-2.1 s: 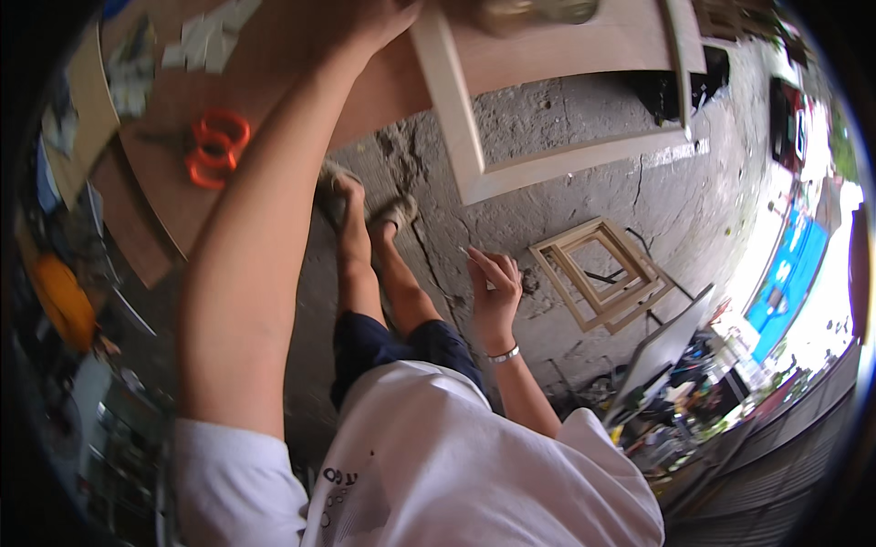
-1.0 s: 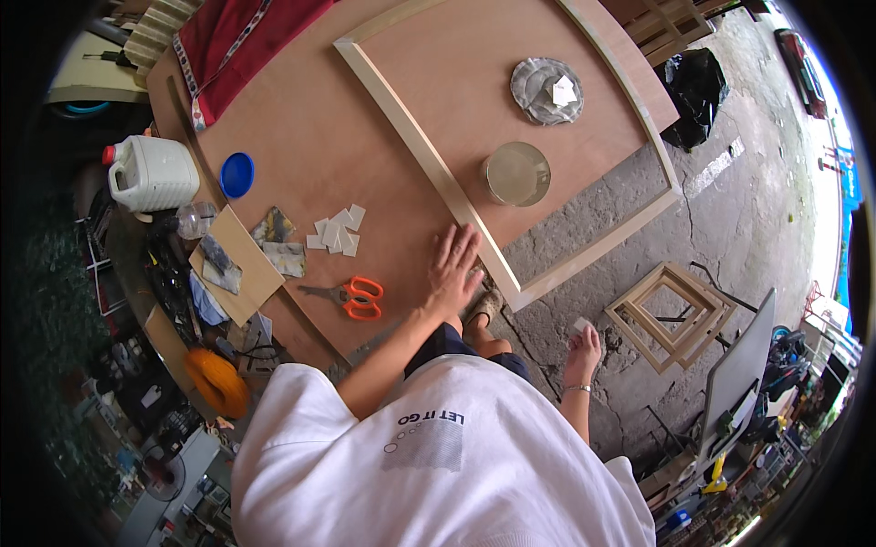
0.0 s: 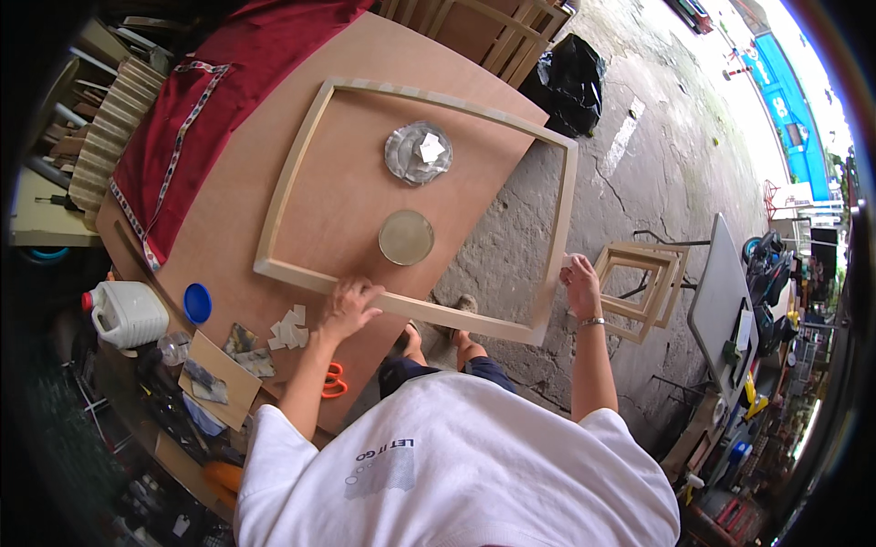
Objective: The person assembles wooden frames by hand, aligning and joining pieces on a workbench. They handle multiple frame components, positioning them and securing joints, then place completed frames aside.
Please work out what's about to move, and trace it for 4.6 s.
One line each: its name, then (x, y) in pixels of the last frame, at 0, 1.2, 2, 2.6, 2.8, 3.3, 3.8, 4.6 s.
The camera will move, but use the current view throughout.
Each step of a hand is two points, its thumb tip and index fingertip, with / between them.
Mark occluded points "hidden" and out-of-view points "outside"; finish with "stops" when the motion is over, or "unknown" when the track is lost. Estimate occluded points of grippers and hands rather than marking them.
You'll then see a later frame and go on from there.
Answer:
small white scraper card: (567, 260) (533, 101) (601, 242) (569, 240) (566, 238) (586, 231) (483, 165) (422, 160)
left hand: (378, 311)/(381, 289) (476, 281)/(478, 259) (568, 213)/(545, 186) (489, 332)/(453, 329) (499, 324)/(461, 328) (525, 311)/(506, 301) (530, 310)/(511, 300) (379, 357)/(371, 352)
right hand: (576, 257)/(571, 258) (541, 99)/(532, 98) (605, 232)/(604, 233) (570, 233)/(569, 234) (569, 233)/(568, 236) (587, 230)/(585, 233) (492, 159)/(487, 160) (448, 149)/(439, 144)

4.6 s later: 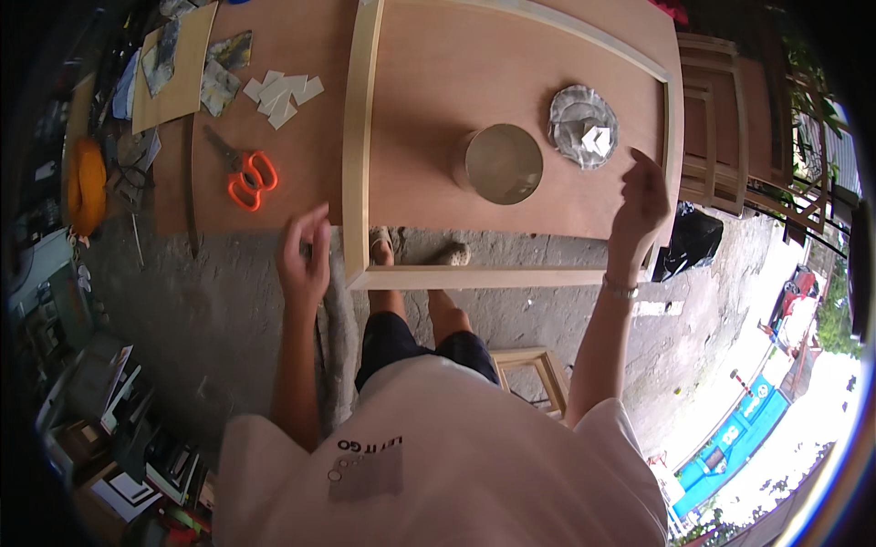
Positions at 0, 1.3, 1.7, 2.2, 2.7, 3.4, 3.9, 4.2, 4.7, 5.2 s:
left hand: (322, 222)/(322, 208) (355, 136)/(353, 122) (352, 131)/(347, 117) (355, 131)/(348, 116) (360, 131)/(354, 116) (361, 129)/(353, 115) (358, 128)/(350, 115) (359, 128)/(351, 115) (352, 133)/(346, 116) (473, 343)/(473, 334)
right hand: (627, 166)/(624, 153) (544, 165)/(530, 156) (523, 183)/(505, 163) (535, 170)/(525, 157) (470, 250)/(466, 229) (382, 289)/(379, 269) (377, 289)/(380, 269) (380, 287)/(382, 267) (410, 301)/(408, 285) (611, 339)/(600, 326)

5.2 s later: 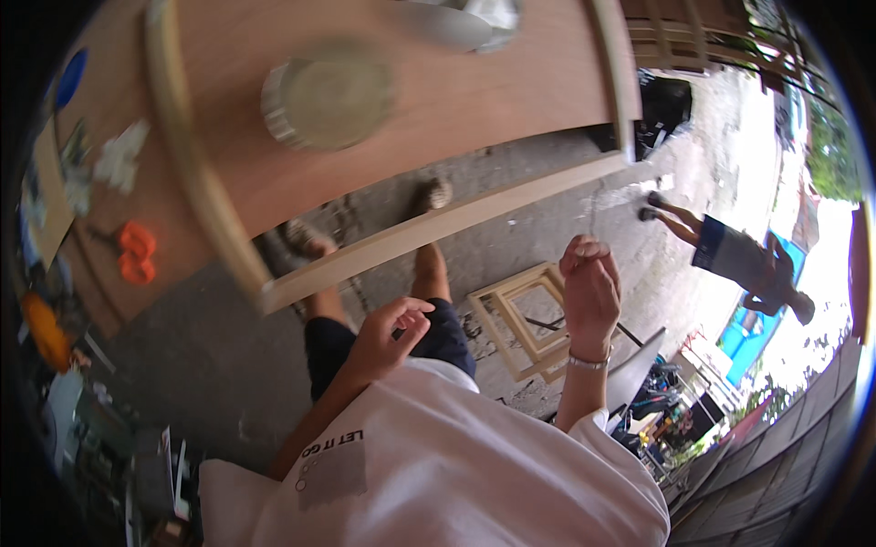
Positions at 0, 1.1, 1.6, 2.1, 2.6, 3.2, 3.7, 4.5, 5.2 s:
large light wooden frame: (397, 75) (449, 101) (443, 102) (434, 103) (389, 68) (401, 66) (370, 40) (383, 39) (380, 66)
left hand: (430, 318)/(429, 305) (484, 218)/(490, 205) (474, 219)/(478, 202) (481, 223)/(458, 199) (490, 217)/(499, 217) (512, 224)/(506, 226) (345, 243)/(326, 237) unknown
right hand: (603, 266)/(583, 251) (635, 164)/(624, 156) (637, 165)/(624, 157) (647, 165)/(635, 154) outside outside unknown

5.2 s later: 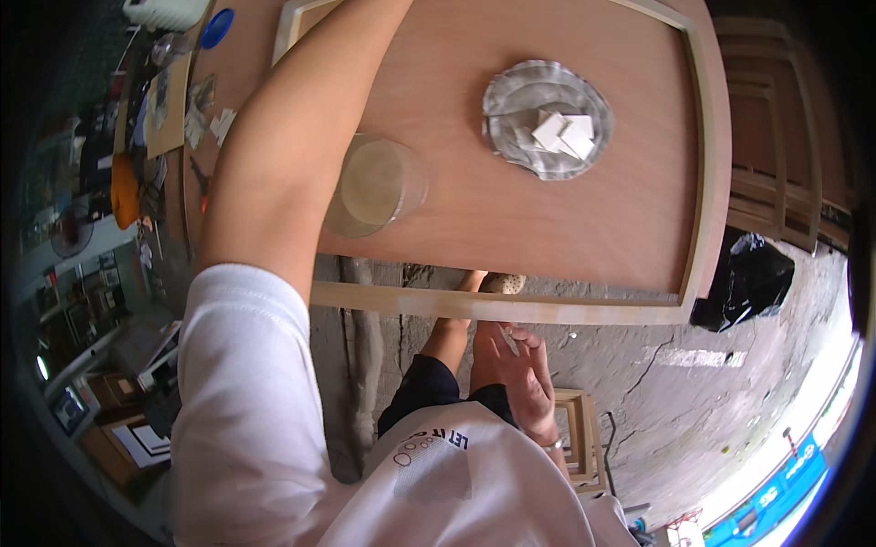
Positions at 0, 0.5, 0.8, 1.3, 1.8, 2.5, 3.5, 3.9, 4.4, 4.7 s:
large light wooden frame: (500, 144) (459, 157) stops
left hand: outside (267, 176)/(277, 148) (326, 288)/(325, 265) (350, 295)/(348, 279) (363, 312)/(362, 296) (254, 197)/(255, 185) (286, 156)/(277, 138) stops
right hand: (518, 373)/(513, 330) (429, 176)/(390, 165) (419, 169)/(409, 169) (403, 147)/(381, 147) (423, 162)/(420, 164) (455, 177)/(444, 173) (322, 292)/(320, 271) stops

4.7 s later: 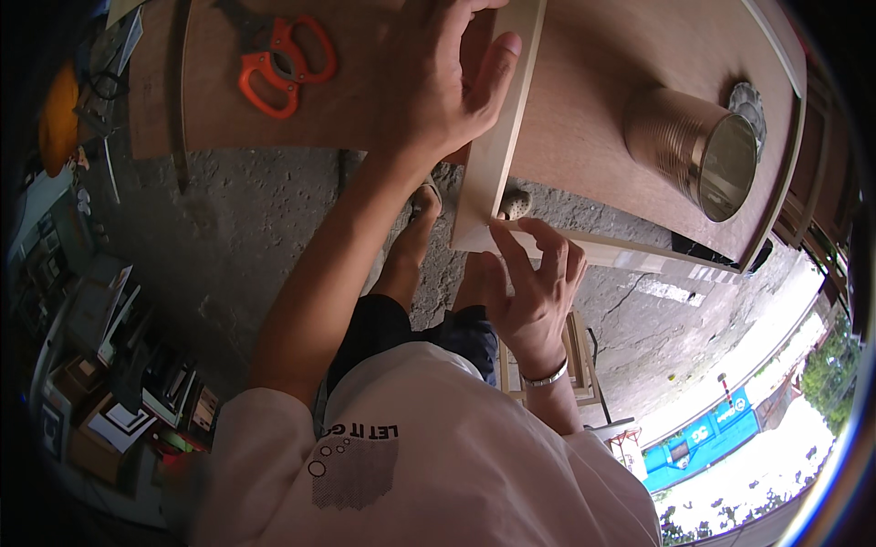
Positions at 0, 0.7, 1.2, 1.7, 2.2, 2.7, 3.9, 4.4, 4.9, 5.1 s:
left hand: (516, 31)/outside (495, 38)/(487, 5) (487, 41)/(483, 8) (491, 40)/(484, 6) (491, 41)/(488, 5) (494, 40)/(487, 4) (488, 39)/(485, 4) (483, 38)/outside (586, 297)/(585, 276) (626, 267)/(639, 261)
right hand: (489, 258)/(498, 225) (683, 263)/(701, 231) (695, 170)/(687, 146) (697, 151)/(686, 125) (706, 162)/(684, 134) (686, 145)/(683, 142) (705, 174)/(695, 171) (786, 253)/(782, 220) (770, 328)/(777, 317) (751, 315)/(757, 303)

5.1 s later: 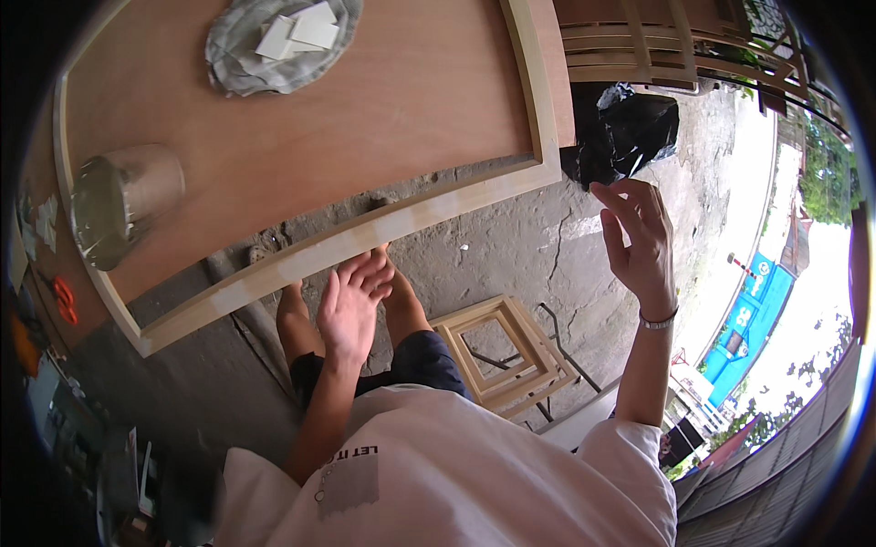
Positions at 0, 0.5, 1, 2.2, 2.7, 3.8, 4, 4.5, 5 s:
large light wooden frame: (294, 103) (253, 118) (240, 129) (384, 202) stops
open tin can of filler: (123, 202) (123, 202) (123, 202) (138, 178) (291, 141) (438, 105) stops
left hand: (333, 277)/(360, 256) (313, 269)/(348, 243) (320, 281)/(348, 258) (199, 188)/(113, 178) (351, 183)/(237, 117) (414, 129)/(308, 75) (419, 129)/(312, 75) unknown
right hand: (611, 210)/(598, 185) (248, 155)/(170, 165) (144, 176)/(147, 173) (133, 72)/(122, 85) (549, 143)/(517, 120) (541, 216)/(523, 207) (539, 215)/(521, 206) stops

